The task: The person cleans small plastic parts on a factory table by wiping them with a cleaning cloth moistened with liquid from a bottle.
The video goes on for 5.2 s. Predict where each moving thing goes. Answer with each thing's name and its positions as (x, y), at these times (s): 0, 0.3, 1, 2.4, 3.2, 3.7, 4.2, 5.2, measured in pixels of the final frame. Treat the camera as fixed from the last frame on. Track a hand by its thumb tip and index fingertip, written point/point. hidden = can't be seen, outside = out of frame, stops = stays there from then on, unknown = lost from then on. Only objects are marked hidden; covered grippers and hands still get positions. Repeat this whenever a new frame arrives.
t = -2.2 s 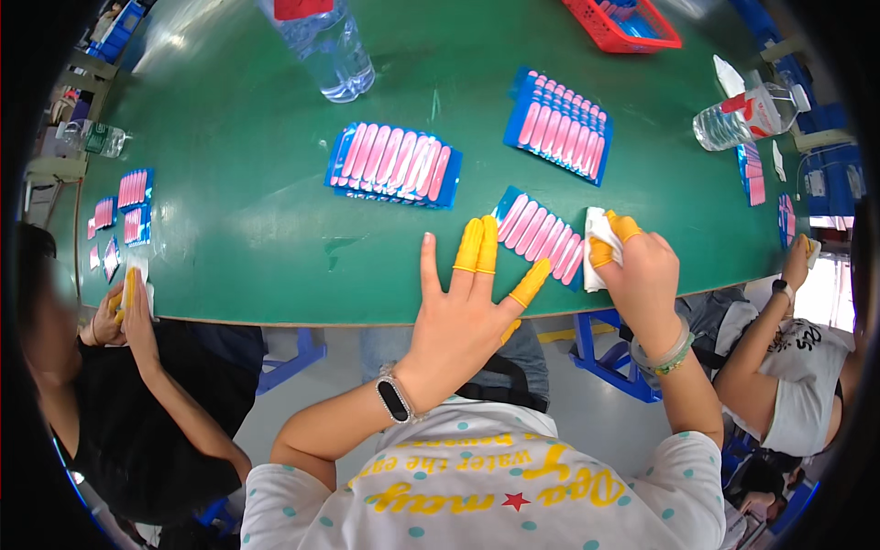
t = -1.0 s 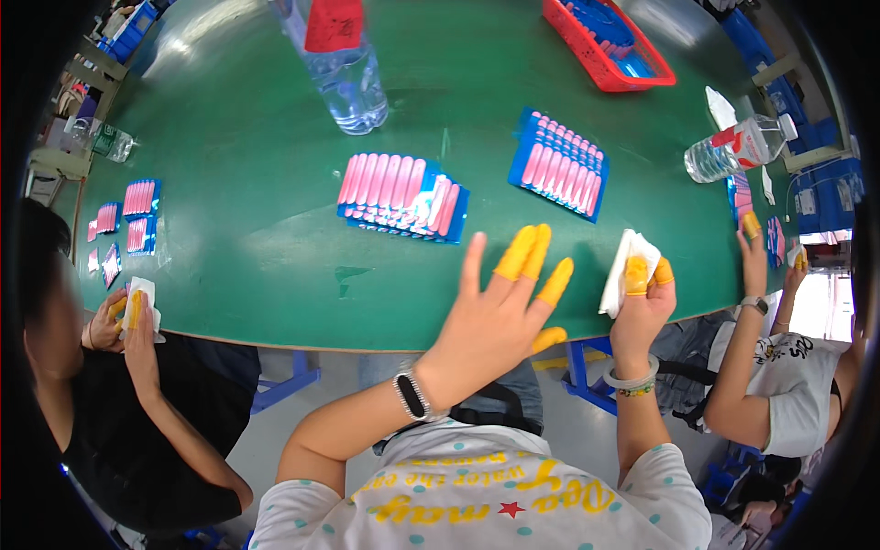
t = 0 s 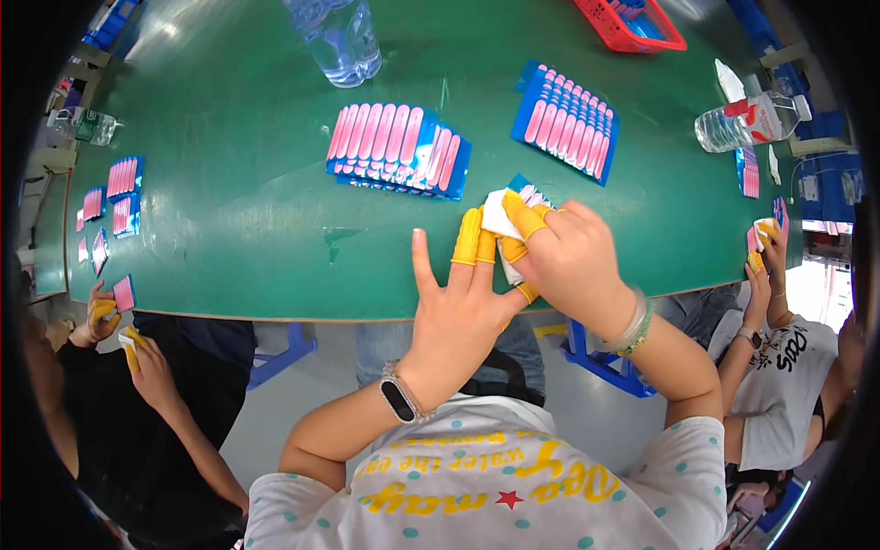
white cleaning cloth: (505, 227) (507, 225) (518, 237) (580, 232) (602, 241) (598, 241) (599, 246) hidden
blue sheet of pink plastic parts: (533, 213) (530, 207) (541, 211) (546, 218) (554, 235) (383, 131) stops
left hand: (504, 295)/(542, 270) (504, 294)/(544, 271) (510, 302)/(554, 276) (504, 294)/(528, 232) (527, 331)/(543, 260) (387, 224)/(363, 168) (294, 447)/(166, 395) unknown
right hand: (521, 231)/(530, 206) (527, 225)/(540, 213) (541, 241)/(549, 228) (572, 244)/(585, 216) (594, 238)/(609, 216) (597, 244)/(608, 221) (597, 245)/(613, 222) unknown

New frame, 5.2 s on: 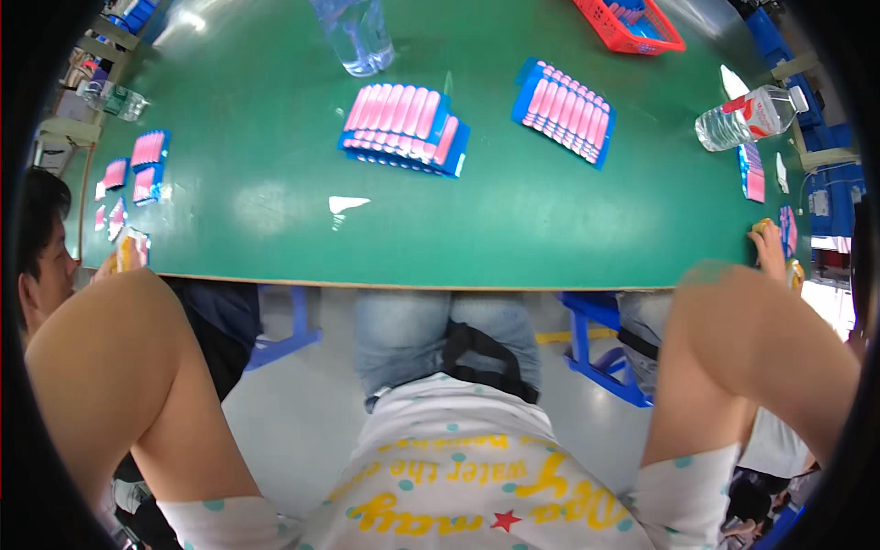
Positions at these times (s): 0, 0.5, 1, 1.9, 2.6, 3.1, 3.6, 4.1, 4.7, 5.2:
white cleaning cloth: hidden hidden (793, 334) (588, 213) (532, 185) (533, 178) (517, 207) (559, 191) (583, 232) (588, 243)
blue sheet of pink plastic parts: (567, 114) (567, 114) (567, 114) (540, 222) (537, 230) (540, 227) (542, 226) (544, 226) (546, 222) (544, 217)

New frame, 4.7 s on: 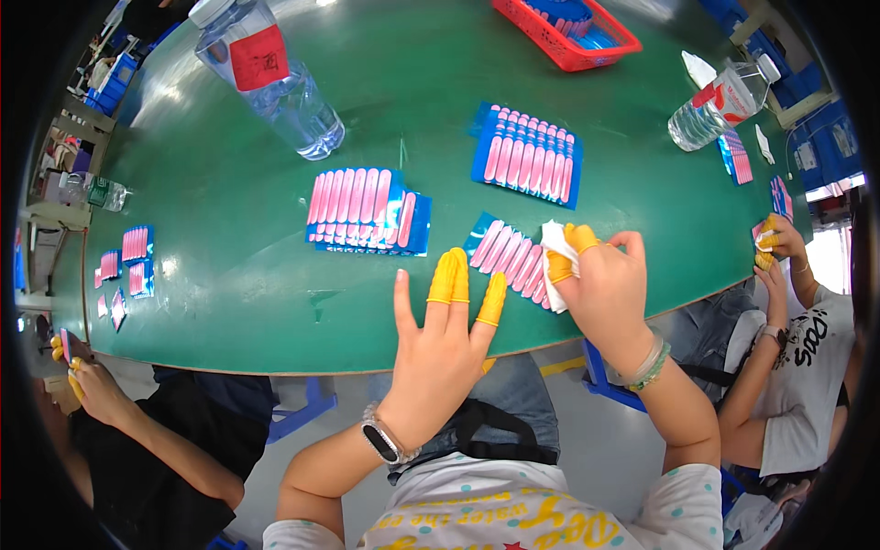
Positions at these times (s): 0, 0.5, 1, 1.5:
white cleaning cloth: (555, 263) (564, 272) (544, 326) (562, 277)
blue sheet of pink plastic parts: (514, 261) (512, 257) (515, 253) (345, 208)
left hand: (484, 348)/(496, 283) (490, 344)/(518, 288) (507, 345)/(516, 284) (384, 284)/(335, 230)
right hand: (552, 264)/(564, 257) (555, 285)/(575, 282) (543, 330)/(557, 309) (561, 275)/(564, 255)

